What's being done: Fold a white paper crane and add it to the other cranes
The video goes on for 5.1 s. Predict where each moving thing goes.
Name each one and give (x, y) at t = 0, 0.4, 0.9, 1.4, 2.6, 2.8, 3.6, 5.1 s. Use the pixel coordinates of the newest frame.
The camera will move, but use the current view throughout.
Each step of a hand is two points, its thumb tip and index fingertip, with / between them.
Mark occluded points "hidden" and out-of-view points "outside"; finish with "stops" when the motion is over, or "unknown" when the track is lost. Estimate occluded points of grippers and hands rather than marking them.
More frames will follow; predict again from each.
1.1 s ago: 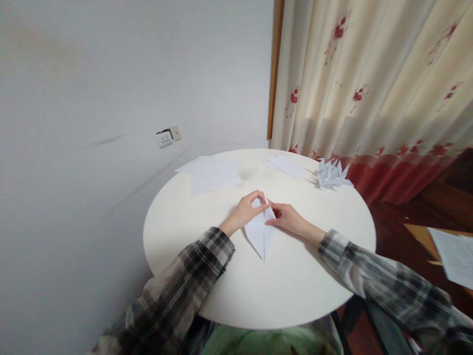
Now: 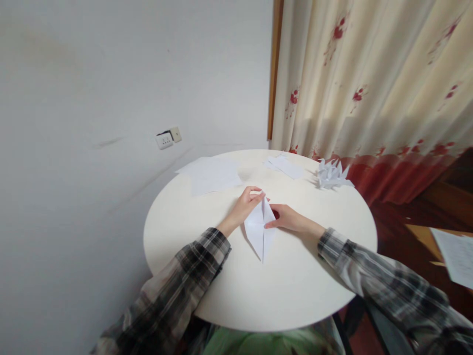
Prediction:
left hand: (266, 197)/(261, 192) (272, 200)/(270, 200) (273, 196)/(273, 197) (271, 194)/(271, 196) (273, 195)/(272, 196) (272, 196)/(272, 199) (272, 202)/(270, 202) (272, 204)/(270, 204)

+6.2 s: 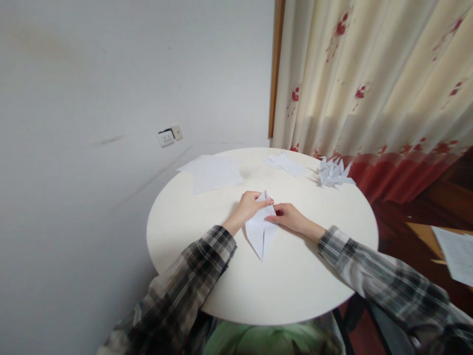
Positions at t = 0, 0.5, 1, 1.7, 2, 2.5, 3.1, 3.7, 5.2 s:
partly folded white origami paper: (262, 227) (261, 226) (263, 226) (262, 226) (265, 224) (264, 216) stops
left hand: (274, 202)/(272, 202) (273, 201)/(272, 202) (267, 216)/(266, 212) (270, 208)/(265, 208) (267, 208)/(267, 189) (267, 231)/(270, 229) (264, 230)/(271, 226) (261, 232)/(271, 227) (263, 236)/(270, 229)
right hand: (266, 219)/(268, 220) (266, 222)/(268, 222) (268, 221)/(271, 221) (269, 218)/(272, 222) (269, 217)/(276, 221) (271, 217)/(278, 221) (272, 216)/(278, 218) (270, 216)/(273, 216) (263, 201)/(268, 200)

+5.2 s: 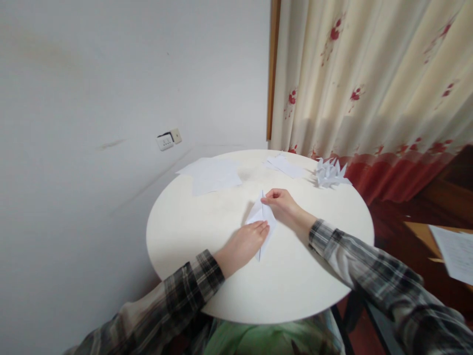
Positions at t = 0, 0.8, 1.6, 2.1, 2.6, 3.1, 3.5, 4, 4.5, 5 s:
left hand: (261, 234)/(268, 228) (261, 236)/(269, 229) (263, 235)/(270, 228) (261, 232)/(268, 226) (266, 233)/(273, 228) (267, 234)/(276, 227) (267, 235)/(277, 229) (262, 233)/(271, 224) (263, 235)/(271, 227) (256, 256)/(265, 252)
right hand: (261, 200)/(266, 200) (262, 197)/(265, 195) (262, 201)/(272, 206) (268, 220)/(270, 214) (269, 214)/(276, 215) (269, 215)/(276, 215) (269, 216)/(276, 216) (268, 214)/(274, 213) (270, 214)/(275, 214) (273, 214)/(279, 214)

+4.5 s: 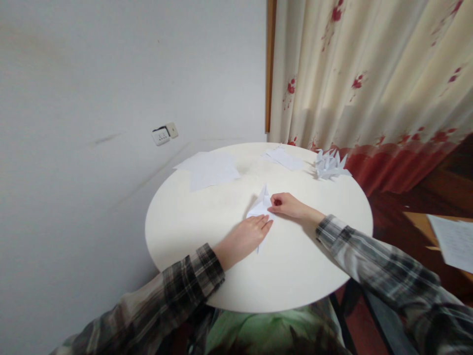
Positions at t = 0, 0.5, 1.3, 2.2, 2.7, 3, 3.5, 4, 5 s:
partly folded white origami paper: (261, 211) (262, 217) (268, 210) (275, 213) (272, 204) (270, 203) (271, 206) (271, 210) (270, 211)
left hand: (262, 231)/(271, 223) (255, 254)/(265, 249) (261, 217)/(256, 213) (261, 220)/(267, 213) (258, 219)/(263, 209) (262, 221)/(263, 211) (261, 225)/(263, 212) (267, 228)/(267, 224) (258, 234)/(268, 228)
right hand: (269, 210)/(275, 210) (272, 210)/(278, 210) (272, 209)/(274, 199) (277, 204)/(277, 203) (281, 192)/(283, 191) (262, 208)/(271, 220) (262, 200)/(269, 219) (264, 212)/(272, 220) (263, 206)/(268, 218)

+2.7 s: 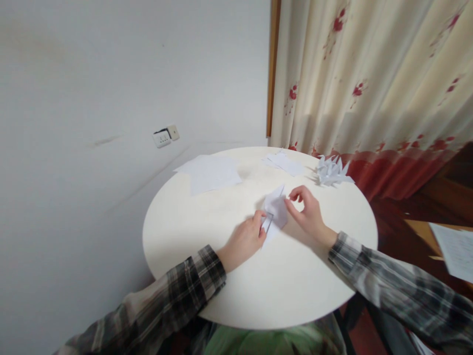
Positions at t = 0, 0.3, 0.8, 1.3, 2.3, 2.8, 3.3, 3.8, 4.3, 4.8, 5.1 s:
partly folded white origami paper: (274, 212) (273, 211) (273, 214) (274, 219) (273, 220) (273, 220) (272, 221) (274, 221) stops
left hand: (260, 228)/(265, 218) (263, 230)/(265, 219) (262, 234)/(265, 221) (269, 238)/(269, 234) (259, 245)/(270, 239) (260, 248)/(272, 242) (261, 246)/(273, 242) (262, 257)/(275, 241) (263, 256)/(275, 237) (263, 259)/(274, 240) (264, 257)/(273, 236)
right hand: (285, 200)/(287, 199) (264, 217)/(273, 229) (264, 208)/(271, 228) (266, 220)/(275, 229) (264, 214)/(270, 227) (265, 214)/(269, 226) (265, 221)/(271, 222) (267, 222)/(276, 226) (271, 220)/(278, 221) stops

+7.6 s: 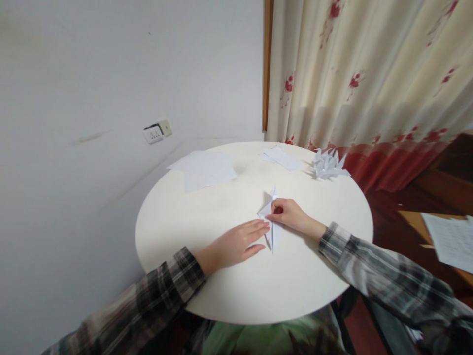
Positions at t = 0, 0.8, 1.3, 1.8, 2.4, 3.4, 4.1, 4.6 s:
left hand: (264, 249)/(273, 232) (270, 274)/(277, 241) (271, 273)/(278, 245) (271, 276)/(279, 246) (271, 273)/(279, 248) (274, 251)/(276, 254) (270, 253)/(269, 260) (267, 252)/(268, 263)

